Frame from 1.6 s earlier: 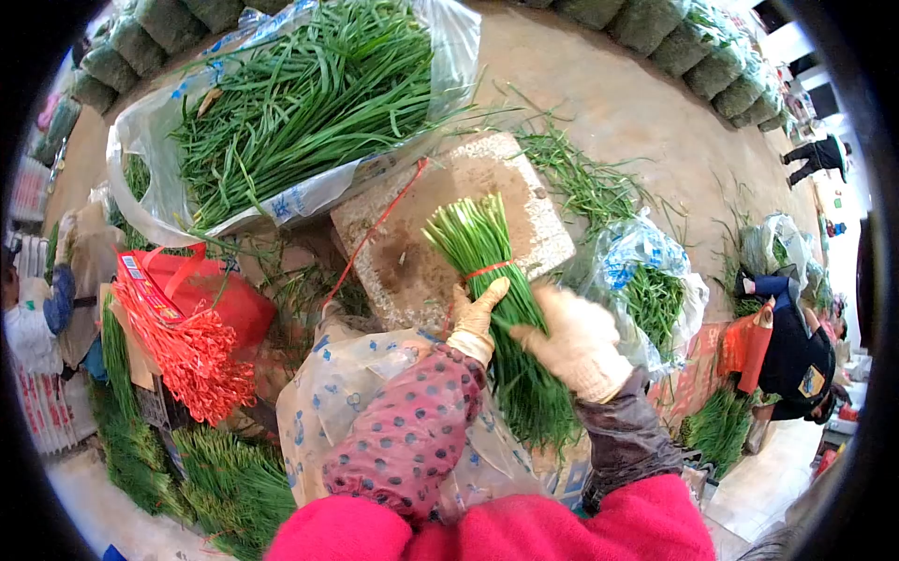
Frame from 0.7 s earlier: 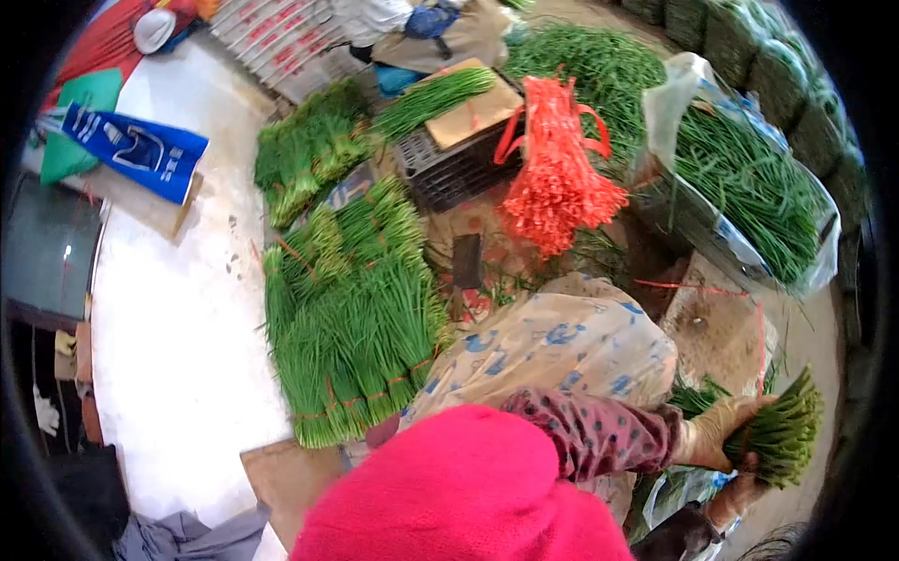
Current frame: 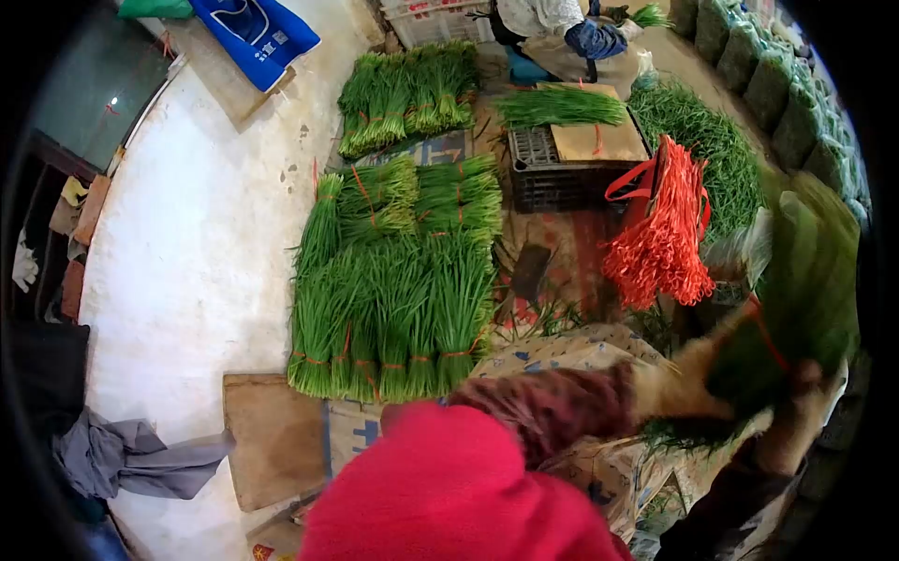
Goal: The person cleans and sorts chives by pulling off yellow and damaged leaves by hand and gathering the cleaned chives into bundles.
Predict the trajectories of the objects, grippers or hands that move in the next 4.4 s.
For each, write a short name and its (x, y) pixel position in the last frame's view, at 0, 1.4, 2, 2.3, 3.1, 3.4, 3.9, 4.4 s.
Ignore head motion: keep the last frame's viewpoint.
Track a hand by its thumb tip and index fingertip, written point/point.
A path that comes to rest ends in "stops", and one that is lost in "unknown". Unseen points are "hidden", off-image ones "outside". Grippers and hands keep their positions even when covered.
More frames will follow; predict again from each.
red plastic tie strip: hidden hidden hidden hidden (724, 437) (687, 432) stops
left hand: (730, 425)/(751, 305) (518, 282)/(520, 272) (618, 261)/(613, 245) (614, 255)/(613, 251) (740, 415)/(768, 409) (762, 345)/(783, 340) (744, 303)/(759, 274) (757, 298)/(763, 268)
right hand: (800, 367)/(822, 323) (689, 409)/(690, 395) (680, 423)/(686, 407) (682, 425)/(689, 410) (742, 446)/(744, 438) (725, 461)/(727, 458) (717, 481)/(721, 482) (788, 403)/(800, 390)

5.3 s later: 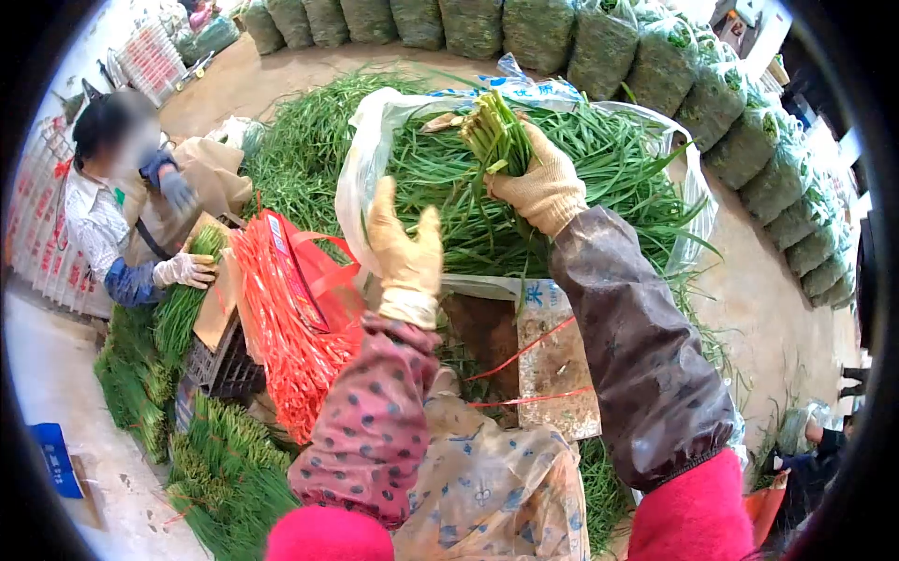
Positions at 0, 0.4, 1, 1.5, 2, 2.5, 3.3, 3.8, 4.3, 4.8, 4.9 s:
handful of loose green chives: (508, 157) (500, 169) (831, 150) (775, 439) (716, 442) (784, 394) (693, 423) (653, 513) (621, 539) outside outside
left hand: (427, 215)/(387, 180) (519, 247)/(505, 189) (517, 263)/(520, 206) (785, 480)/(790, 439) (721, 485)/(724, 471) (736, 464)/(743, 436) (683, 474)/(677, 458) (658, 526)/(653, 524) outside outside outside
right hand: (489, 175)/(508, 126) (500, 193)/(505, 134) unknown

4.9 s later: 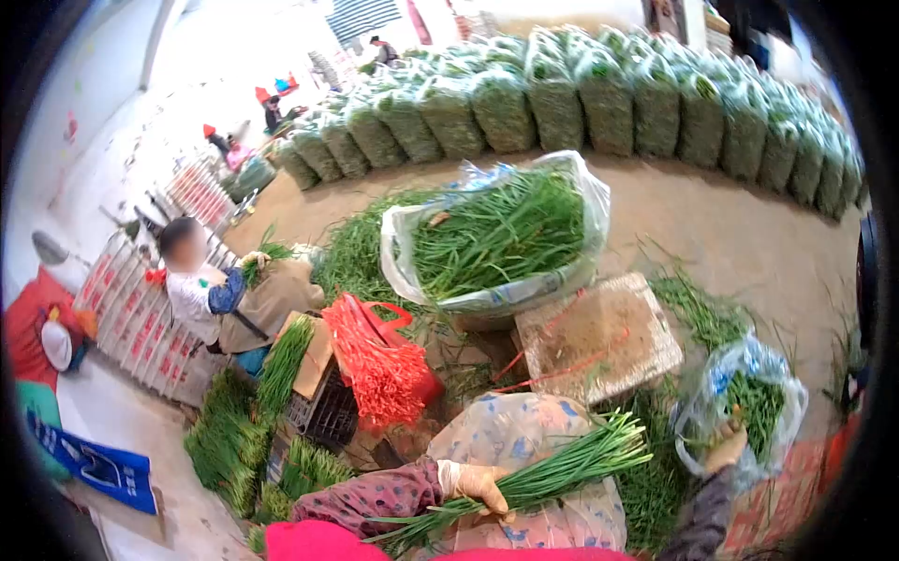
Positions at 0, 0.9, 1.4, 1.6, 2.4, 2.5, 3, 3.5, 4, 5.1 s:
handful of loose green chives: (534, 481) (559, 490) (541, 465) (552, 467) (541, 464) (543, 466) (538, 473) (532, 481) (546, 479) (542, 485)
left hand: (505, 511)/(523, 509) (514, 511)/(544, 476) (504, 513)/(526, 486) (514, 517)/(533, 493) (509, 513)/(525, 487) (511, 512)/(526, 485) (502, 514)/(525, 488) (499, 516)/(518, 476) (511, 499)/(533, 461) (487, 504)/(525, 470)
right hand: (742, 417)/(732, 410) (687, 457)/(688, 445) (672, 481)/(687, 454) (669, 422)/(675, 394) (605, 443)/(616, 424) (605, 445)/(610, 428) (700, 430)/(700, 428) (715, 507)/(718, 510) (607, 469)/(620, 439) (612, 454)/(627, 445)

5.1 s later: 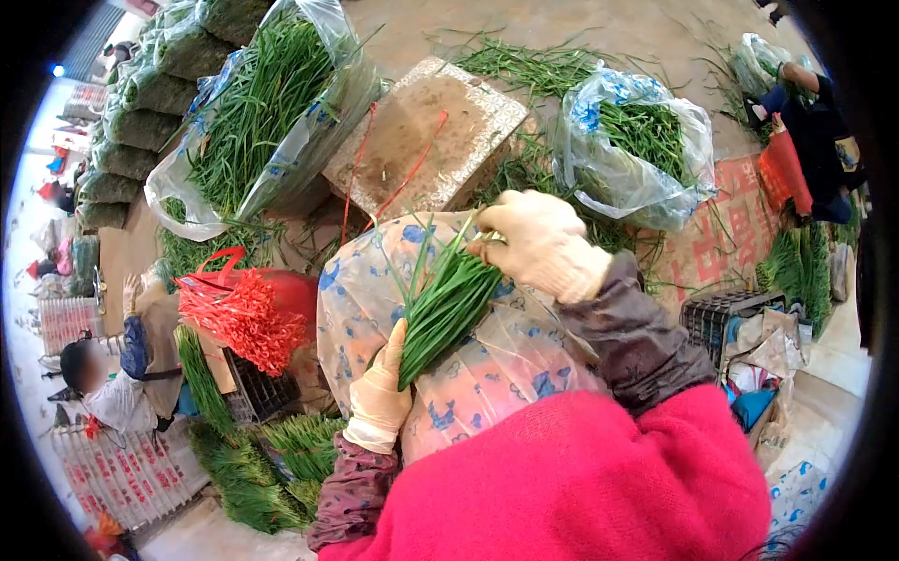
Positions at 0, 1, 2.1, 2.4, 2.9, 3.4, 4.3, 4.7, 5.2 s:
handful of loose green chives: (435, 323) (442, 326) (426, 317) (431, 315) (387, 315) (432, 303) (743, 170) (590, 192) (449, 201)
left hand: (400, 377)/(400, 321) (410, 381)/(404, 329) (411, 402)/(428, 367) (416, 397)/(433, 368) (386, 382)/(417, 363) (433, 382)/(442, 352) (467, 294)/(462, 202) (602, 248)/(558, 84) (428, 150)/(413, 128)
right hand: (478, 246)/(493, 225) (523, 268)/(488, 220) (516, 128)/(514, 123) (481, 244)/(464, 218) (531, 213)/(529, 186) (501, 227)/(446, 154) (746, 108)/(739, 81) (574, 118)/(560, 94) (486, 216)/(480, 167)

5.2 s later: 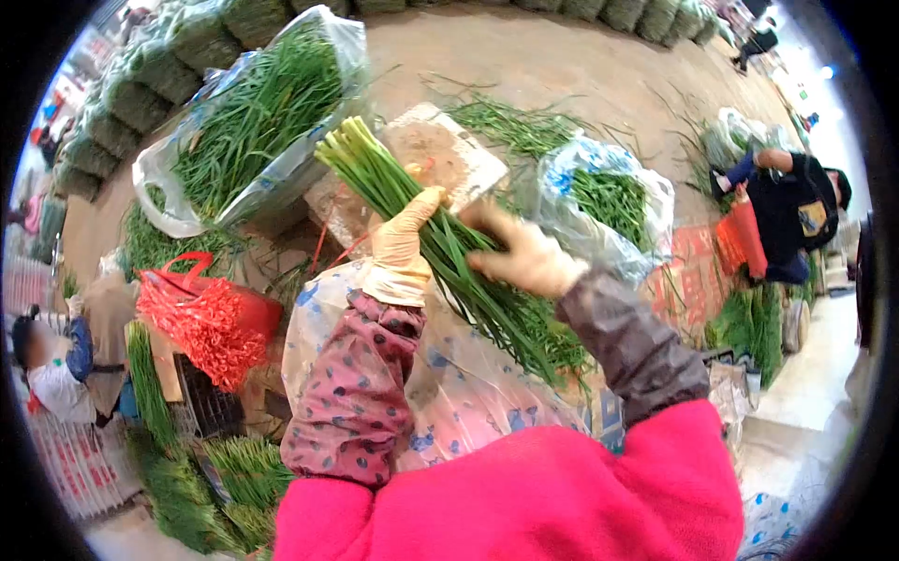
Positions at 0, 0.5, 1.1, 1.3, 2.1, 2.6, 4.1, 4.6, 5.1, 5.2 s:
red plastic tie strip: (354, 245) (354, 245) (354, 245) (354, 245) (354, 245) (354, 245) (392, 179) (308, 219) (247, 217) (247, 217)
handful of loose green chives: (442, 245) (447, 243) (396, 269) (397, 272) (381, 268) (459, 205) (450, 190) (409, 174) (267, 170) (267, 170)
left hand: (434, 195)/(419, 172) (448, 202)/(423, 182) (324, 230)/(318, 189) (325, 241)/(321, 195) (325, 237)/(319, 193) (489, 206)/(468, 175) (401, 212)/(395, 208) (390, 215)/(381, 212) (370, 198)/(362, 196) (371, 197)/(363, 195)
right hand: (473, 263)/(471, 218) (464, 257)/(477, 244) (592, 315)/(591, 309) (560, 245)/(556, 234) (469, 309)/(466, 307) (477, 272)/(491, 172) (462, 207)/(463, 173) (425, 191)/(427, 151) (223, 174)/(206, 165) (216, 192)/(204, 189)

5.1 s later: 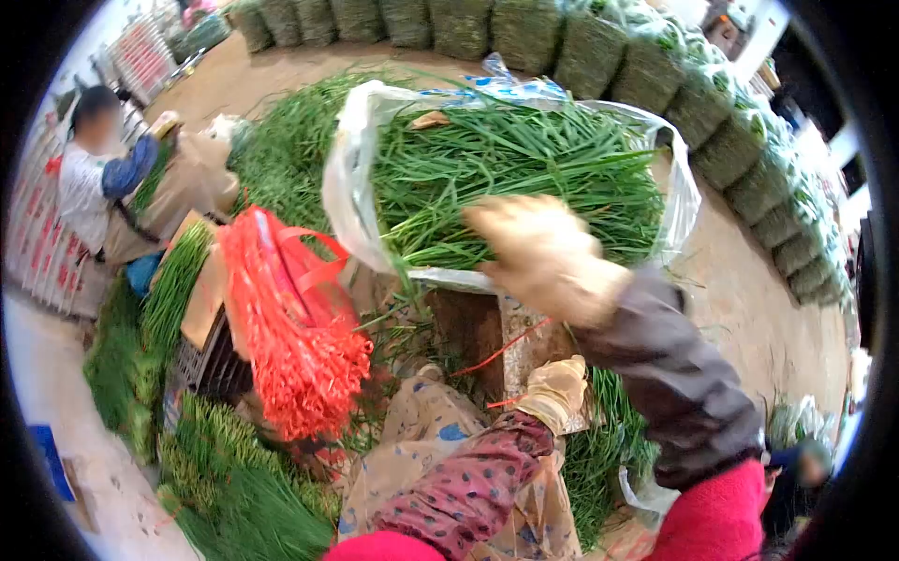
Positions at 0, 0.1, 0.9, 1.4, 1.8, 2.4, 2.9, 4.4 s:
handful of loose green chives: hidden hidden (548, 244) (459, 186) (446, 222) (509, 169) (573, 143) (792, 92)
left hand: (581, 382)/(574, 372) (582, 382)/(576, 372) (572, 365)/(567, 351) (472, 257)/(429, 241) (480, 249)/(448, 223) (441, 240)/(430, 235) (451, 255)/(437, 278) (545, 266)/(530, 212)
right hand: (495, 258)/(479, 219) (444, 241)/(428, 218) (417, 262)/(419, 256) (448, 196)/(439, 164) (448, 244)/(417, 193) (468, 153)/(465, 130) (531, 80)/(531, 61) unknown

